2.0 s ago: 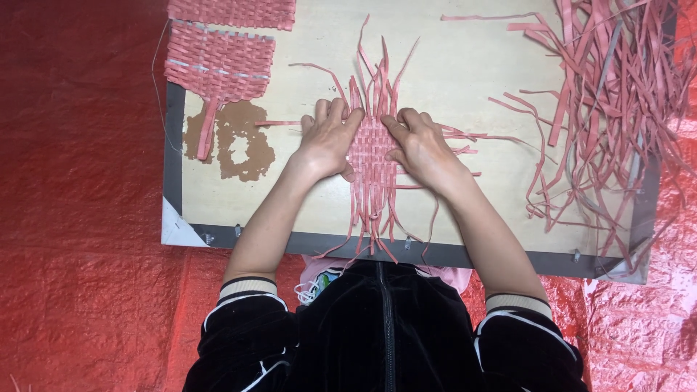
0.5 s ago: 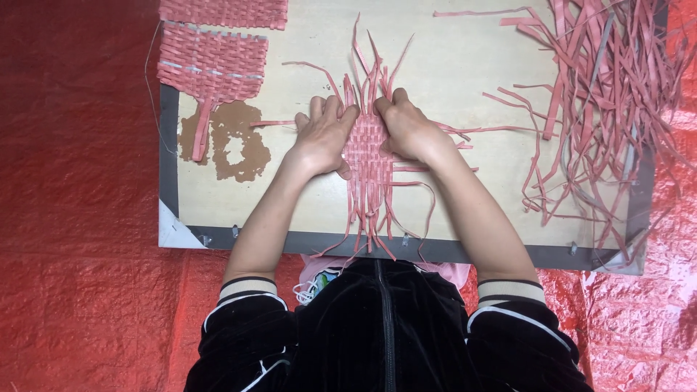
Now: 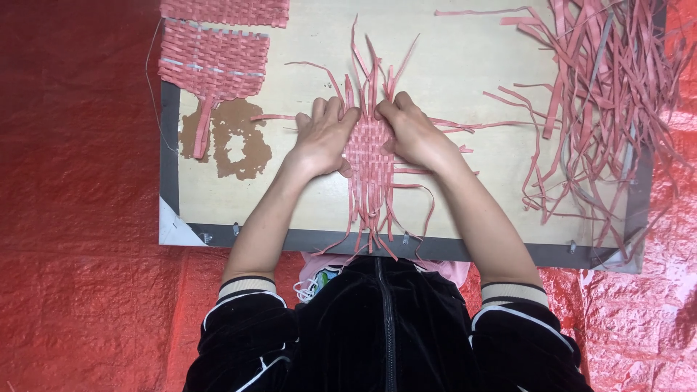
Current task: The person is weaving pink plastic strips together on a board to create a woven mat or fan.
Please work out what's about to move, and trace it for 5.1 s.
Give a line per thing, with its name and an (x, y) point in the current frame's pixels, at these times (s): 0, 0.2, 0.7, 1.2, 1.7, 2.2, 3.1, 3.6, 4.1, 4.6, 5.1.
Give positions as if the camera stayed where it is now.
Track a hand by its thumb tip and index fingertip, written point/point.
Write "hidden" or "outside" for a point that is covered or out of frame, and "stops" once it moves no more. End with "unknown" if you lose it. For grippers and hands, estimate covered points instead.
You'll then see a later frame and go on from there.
left hand: (348, 175)/(355, 118) (349, 174)/(357, 116) (349, 173)/(357, 116) (349, 174)/(357, 116) (349, 175)/(356, 117) (349, 175)/(356, 117) (347, 175)/(347, 117) (348, 174)/(349, 111) (348, 172)/(350, 116) (349, 173)/(349, 97) (350, 177)/(351, 100)
right hand: (386, 150)/(380, 115) (390, 149)/(388, 113) (388, 149)/(389, 114) (388, 150)/(389, 118) (388, 151)/(383, 110) (380, 150)/(388, 111) (383, 153)/(381, 119) (382, 152)/(374, 108) (380, 147)/(372, 113) (377, 148)/(361, 106) (380, 150)/(362, 105)

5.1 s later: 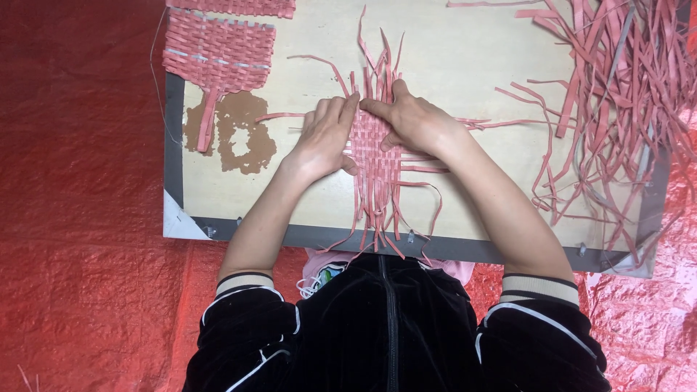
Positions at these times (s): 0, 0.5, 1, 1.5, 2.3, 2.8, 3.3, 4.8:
left hand: (353, 175)/(355, 96) (353, 173)/(359, 112) (354, 171)/(354, 103) (354, 174)/(354, 107) (356, 175)/(360, 113) (355, 173)/(358, 112) (352, 173)/(353, 124) (350, 169)/(341, 146)
right hand: (383, 147)/(366, 102) (384, 147)/(382, 106) (384, 144)/(390, 109) (385, 145)/(389, 113) (389, 146)/(395, 115) (393, 159)/(398, 127) (406, 148)/(413, 148) (398, 168)/(407, 163)

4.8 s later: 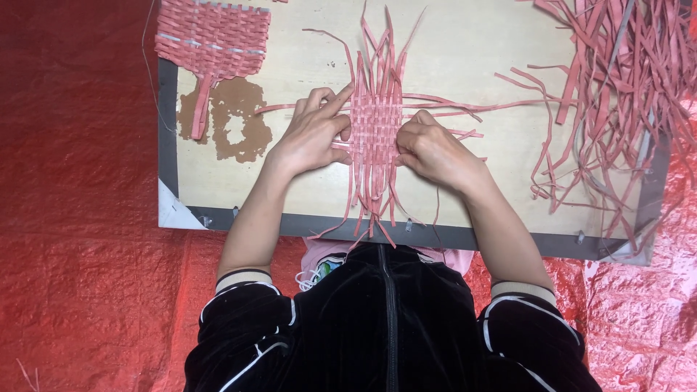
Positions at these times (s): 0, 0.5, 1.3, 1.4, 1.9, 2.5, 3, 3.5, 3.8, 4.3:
small pink strip scrap: hidden hidden hidden hidden hidden (244, 120) (72, 191) hidden hidden hidden
left hand: (349, 162)/(339, 138) (346, 166)/(340, 139) (345, 164)/(339, 140) (346, 166)/(340, 141) (370, 167)/(365, 147) (249, 115)/(251, 118) (79, 177)/(62, 179) (351, 150)/(342, 153) (356, 157)/(343, 157) (351, 158)/(348, 158)
right hand: (399, 162)/(408, 157) (402, 164)/(409, 158) (404, 167)/(406, 159) (405, 168)/(405, 159) (385, 166)/(386, 152) (382, 165)/(383, 148) (383, 166)/(382, 145) (388, 159)/(388, 150) (391, 156)/(393, 152) (389, 158)/(398, 158)

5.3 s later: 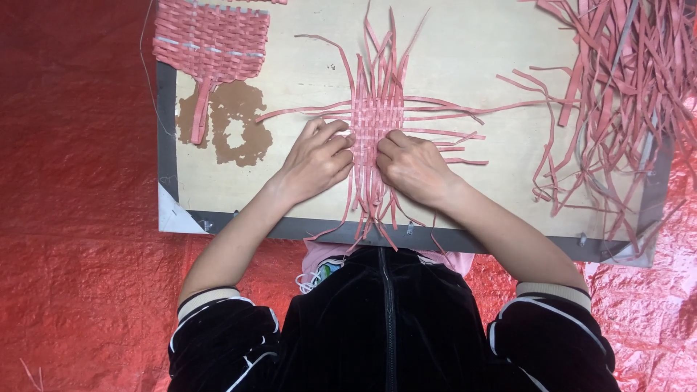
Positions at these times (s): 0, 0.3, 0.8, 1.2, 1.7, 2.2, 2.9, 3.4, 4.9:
left hand: (358, 158)/(345, 158) (362, 153)/(351, 152) (383, 170)/(357, 147) (382, 170)/(361, 145) (389, 166)/(368, 137) (411, 169)/(416, 140) (407, 163)/(408, 152) (391, 132)/(386, 117) (381, 125)/(373, 93)
right hand: (383, 161)/(389, 164) (387, 157)/(396, 159) (435, 185)/(448, 172) (480, 161)/(478, 159) (479, 161)/(468, 154) (461, 160)/(469, 158) (413, 141)/(414, 136) (408, 145)/(403, 116) (403, 107)/(396, 94)

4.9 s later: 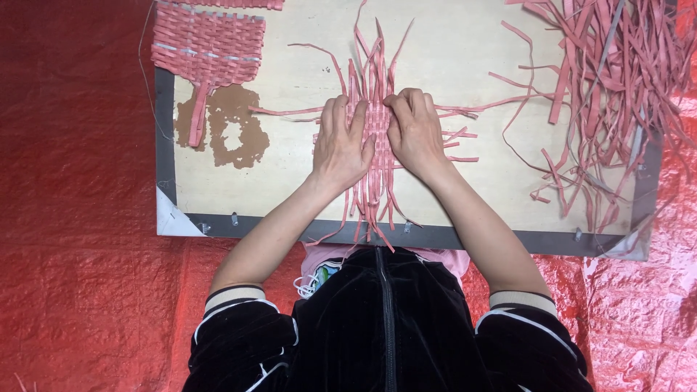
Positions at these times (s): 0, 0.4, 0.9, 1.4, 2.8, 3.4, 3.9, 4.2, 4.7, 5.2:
left hand: (373, 133)/(364, 102) (372, 135)/(368, 98) (370, 137)/(362, 105) (370, 133)/(358, 102) (359, 119)/(356, 105) (359, 117)/(356, 106) (343, 122)/(347, 100) (333, 123)/(341, 102) (328, 124)/(340, 104) (327, 117)/(342, 104)
right hand: (394, 115)/(386, 102) (395, 118)/(385, 102) (394, 122)/(383, 109) (391, 124)/(372, 106) (373, 124)/(370, 105) (376, 123)/(385, 103) (377, 120)/(381, 102) (376, 120)/(380, 107) stops

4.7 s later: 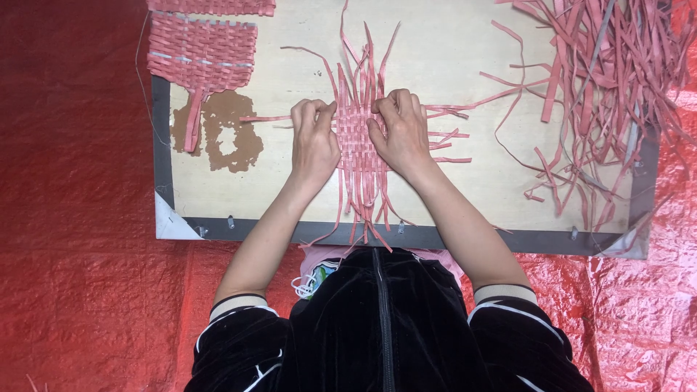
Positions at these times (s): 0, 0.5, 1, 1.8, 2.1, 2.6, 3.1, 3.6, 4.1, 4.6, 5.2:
left hand: (324, 126)/(335, 106) (323, 119)/(337, 107) (331, 128)/(337, 120) (337, 152)/(338, 133) (340, 151)/(341, 132) (341, 150)/(342, 136) (340, 151)/(338, 133) (343, 148)/(335, 136) (346, 127)/(342, 127) (348, 128)/(343, 129) (344, 129)/(346, 118)
right hand: (371, 122)/(375, 112) (371, 120)/(375, 111) (371, 120)/(376, 112) (372, 120)/(376, 112) (373, 120)/(378, 112) (373, 119)/(377, 111) (373, 120)/(377, 112) (379, 120)/(377, 114) (368, 120)/(365, 106) (367, 116)/(367, 107) (394, 117)/(377, 102)

